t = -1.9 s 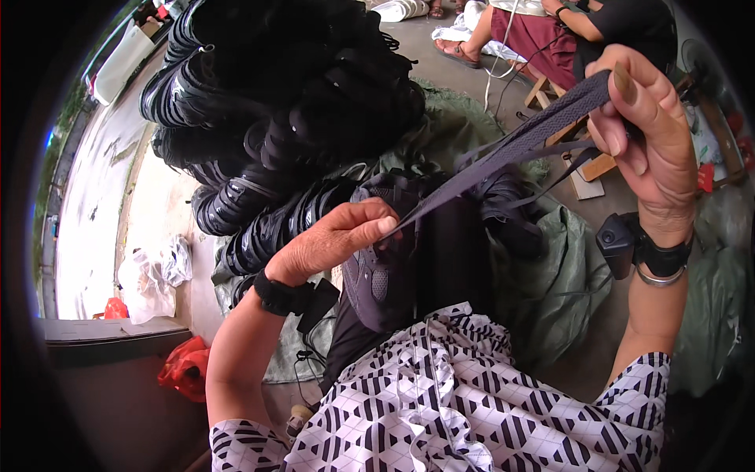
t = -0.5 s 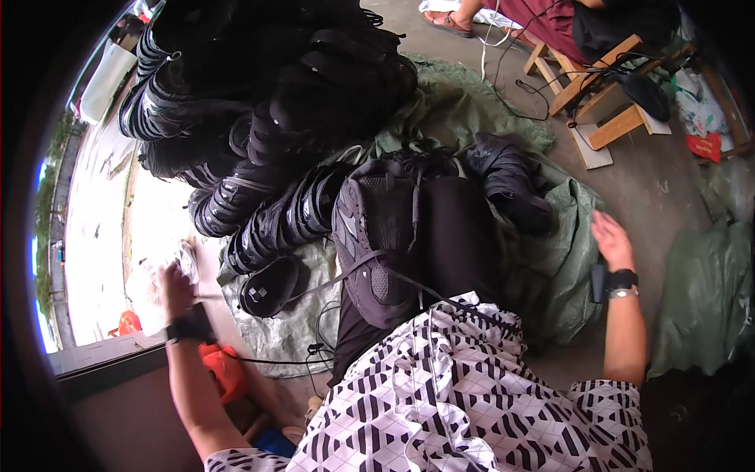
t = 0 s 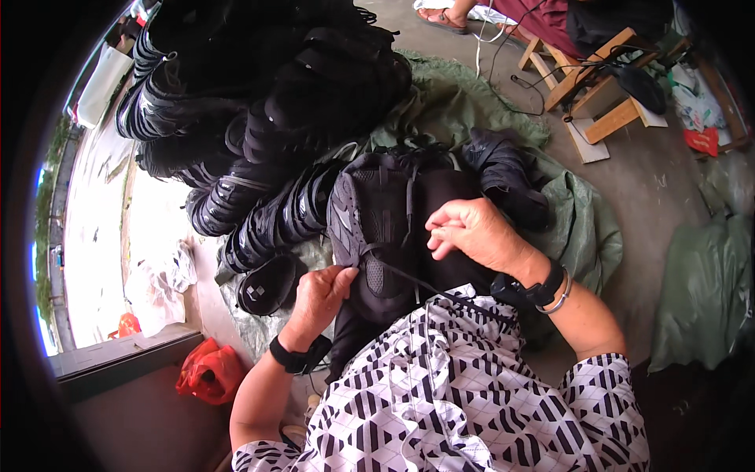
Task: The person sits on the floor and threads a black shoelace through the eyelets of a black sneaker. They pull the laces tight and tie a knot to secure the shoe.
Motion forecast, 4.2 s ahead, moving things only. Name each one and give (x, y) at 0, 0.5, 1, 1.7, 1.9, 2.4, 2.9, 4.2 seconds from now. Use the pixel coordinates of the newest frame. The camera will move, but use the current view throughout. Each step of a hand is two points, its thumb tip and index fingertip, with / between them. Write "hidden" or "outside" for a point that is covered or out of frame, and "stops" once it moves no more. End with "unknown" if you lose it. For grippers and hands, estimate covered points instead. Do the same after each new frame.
black sneaker upper: (374, 237) (376, 239) (381, 237) (389, 233) (391, 231) (400, 237) (398, 240) (369, 240)
black shoelace: (377, 256) (383, 258) (382, 256) (388, 250) hidden hidden hidden (363, 246)
left hand: (348, 266)/(346, 288) (350, 245)/(356, 255) (357, 252)/(355, 258) (367, 247)/(358, 243) (362, 244)/(372, 228) (376, 239)/(375, 229) (409, 221)/(405, 218) (313, 194)/(312, 196)
right hand: (434, 229)/(425, 225) (420, 245)/(427, 248) (416, 247)/(420, 241) (416, 250)/(421, 242) (420, 244)/(416, 235) (426, 249)/(416, 237) (428, 246)/(420, 235) (396, 224)/(400, 244)

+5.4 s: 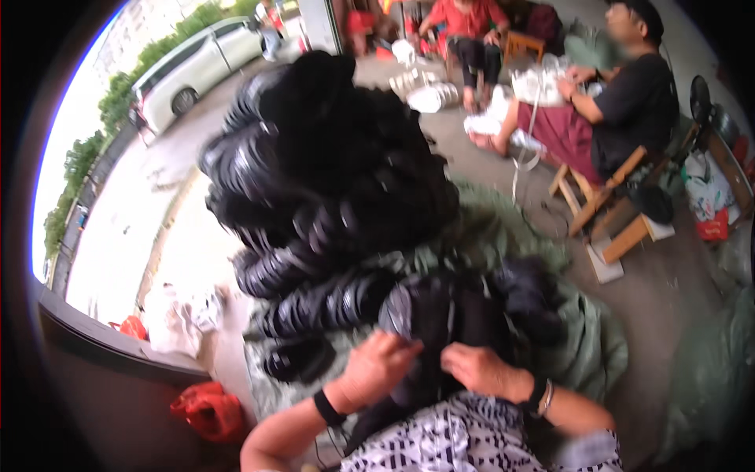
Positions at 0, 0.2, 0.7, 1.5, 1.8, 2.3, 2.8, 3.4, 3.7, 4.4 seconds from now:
black shoelace: (429, 352) (431, 354) (434, 339) (433, 337) (424, 342) (424, 347) (417, 342) (447, 343) (431, 343) (419, 347)
left hand: (401, 362)/(414, 349) (410, 354)/(415, 347) (416, 346)/(418, 339) (400, 351)/(387, 332) (395, 353)/(385, 349) (384, 342)/(380, 338) (309, 305)/(307, 299) (417, 353)/(413, 340) (400, 339)/(396, 337) (386, 340)/(387, 345)
right hand: (446, 366)/(446, 363) (444, 367)/(445, 360) (460, 330)/(459, 331) (492, 304)/(485, 308) (448, 374)/(448, 363) (452, 363)/(459, 358) (455, 329)/(460, 322) (504, 315)/(505, 317) (468, 329)/(468, 326) (452, 347)/(456, 348)

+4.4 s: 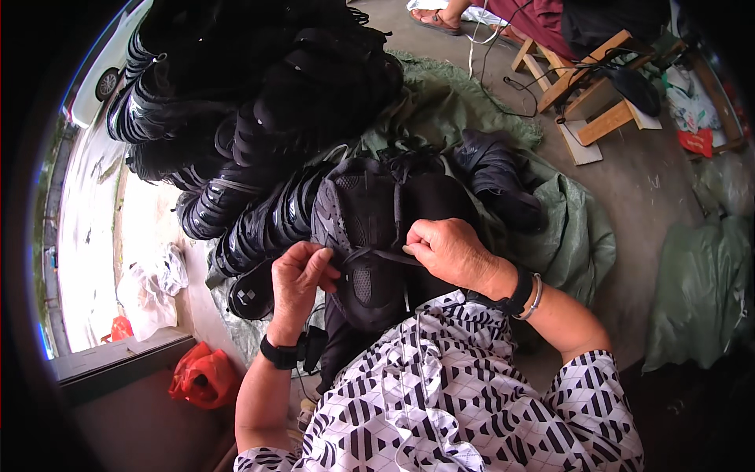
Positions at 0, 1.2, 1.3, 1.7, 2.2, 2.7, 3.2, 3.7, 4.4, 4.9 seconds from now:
black sneaker upper: (361, 244) (362, 247) (361, 245) (360, 243) (358, 241) (361, 245) (365, 240) (365, 244) (366, 248) (374, 252)
black shoelace: (368, 251) (369, 255) (368, 255) (366, 256) (364, 257) (365, 256) (372, 255) (372, 256) (377, 233) hidden
left hand: (326, 251)/(330, 257) (327, 254)/(337, 268) (325, 254)/(334, 267) (320, 256)/(326, 264) (323, 255)/(330, 267) (330, 254)/(339, 269) (342, 243)/(336, 253) (334, 252)/(337, 239) (380, 197)/(382, 205) (363, 197)/(375, 196)
right hand: (410, 245)/(416, 245) (408, 248)/(418, 243) (407, 248)/(417, 243) (404, 243)/(415, 242) (395, 234)/(407, 238) (404, 238)/(406, 237) (408, 242)/(408, 238) (410, 233)/(412, 234) (384, 225)/(383, 224) (355, 225)/(357, 231)

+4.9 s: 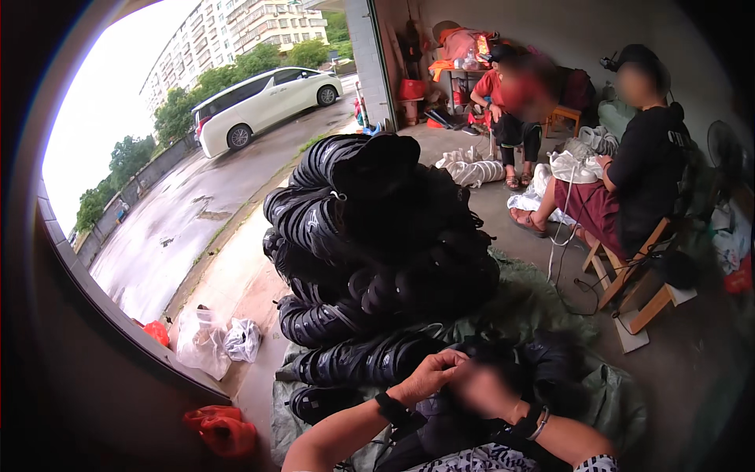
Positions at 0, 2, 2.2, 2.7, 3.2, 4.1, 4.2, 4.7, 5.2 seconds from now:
black shoelace: hidden (473, 389) (469, 391) (440, 389) (452, 401) (444, 379) (444, 379) (448, 395) (453, 400)
left hand: (463, 367)/(469, 368) (444, 393)/(435, 393) (440, 390)/(432, 387) (425, 395)/(414, 392) (428, 405)/(421, 397) (394, 336)/(399, 331) (390, 340)/(395, 335) (382, 374)/(382, 387) (427, 394)/(424, 402)
right hand: (454, 383)/(452, 387) (517, 375)/(518, 375) (528, 379)/(530, 380) (455, 408)/(469, 408) (484, 413)/(486, 408) (485, 392)/(483, 390) (488, 389)/(488, 386) (536, 381)/(534, 384) (484, 396)/(488, 397)

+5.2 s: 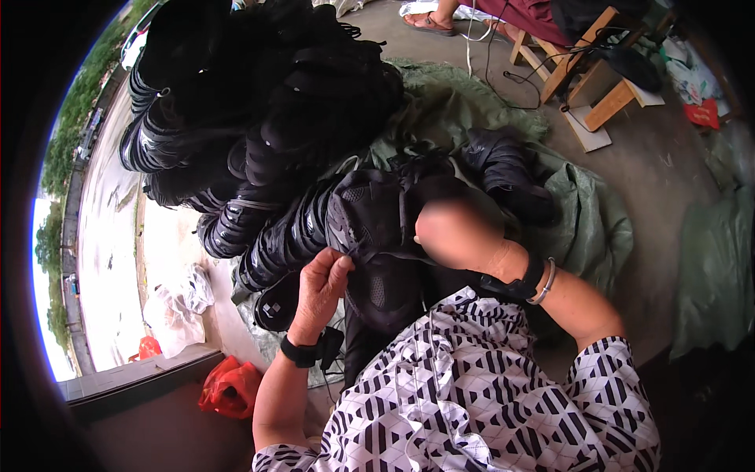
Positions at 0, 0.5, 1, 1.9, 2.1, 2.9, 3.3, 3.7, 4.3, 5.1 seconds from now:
black sneaker upper: (377, 248) (375, 249) (371, 248) (373, 247) (367, 250) (366, 262) (367, 264) (370, 257) (384, 253) (381, 250)
black shoelace: (382, 253) (380, 254) (376, 255) (380, 255) (380, 250) hidden hidden (387, 214) (389, 247) (383, 248)
left hand: (345, 257)/(349, 268) (343, 253)/(351, 259) (345, 249)/(350, 263) (352, 243)/(345, 249) (355, 247)/(350, 232) (380, 236)/(372, 233) (383, 220)/(381, 218) (375, 229)/(373, 221) (359, 238)/(364, 232) (361, 234)/(358, 231)
right hand: (420, 234)/(427, 233) (417, 237)/(425, 239) (418, 240)/(419, 240) (417, 241)/(420, 241) (424, 234)/(413, 227) (412, 234)/(414, 231) (417, 231)/(418, 229) (411, 137)/(409, 151) (415, 205)/(411, 209) (416, 207)/(410, 211)

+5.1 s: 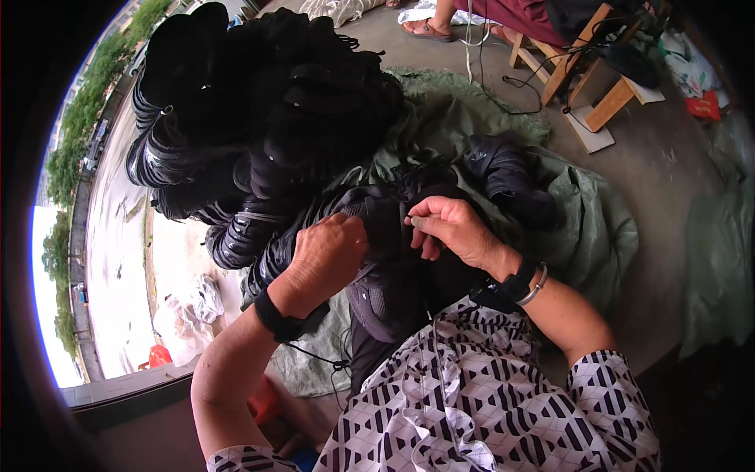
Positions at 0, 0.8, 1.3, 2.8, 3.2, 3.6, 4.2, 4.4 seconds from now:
black sneaker upper: (381, 262) (381, 261) (383, 263) (375, 257) (375, 260) (370, 233) (378, 263) (380, 262)
black shoelace: (383, 260) (383, 259) (386, 261) (370, 267) (374, 270) (399, 256) (376, 263) (377, 262)
left hand: (362, 246)/(360, 243) (357, 242)/(352, 241) (368, 242)/(371, 232) (428, 433)/(446, 449) outside (364, 317)/(374, 312) (363, 243)/(352, 241) (362, 244)/(353, 244)
right hand: (414, 219)/(409, 222) (417, 219)/(412, 222) (416, 218)/(409, 221) (400, 235)/(403, 232) (406, 235)/(407, 233) (399, 239)/(402, 235) (393, 236)/(392, 233) (391, 238)/(395, 235)

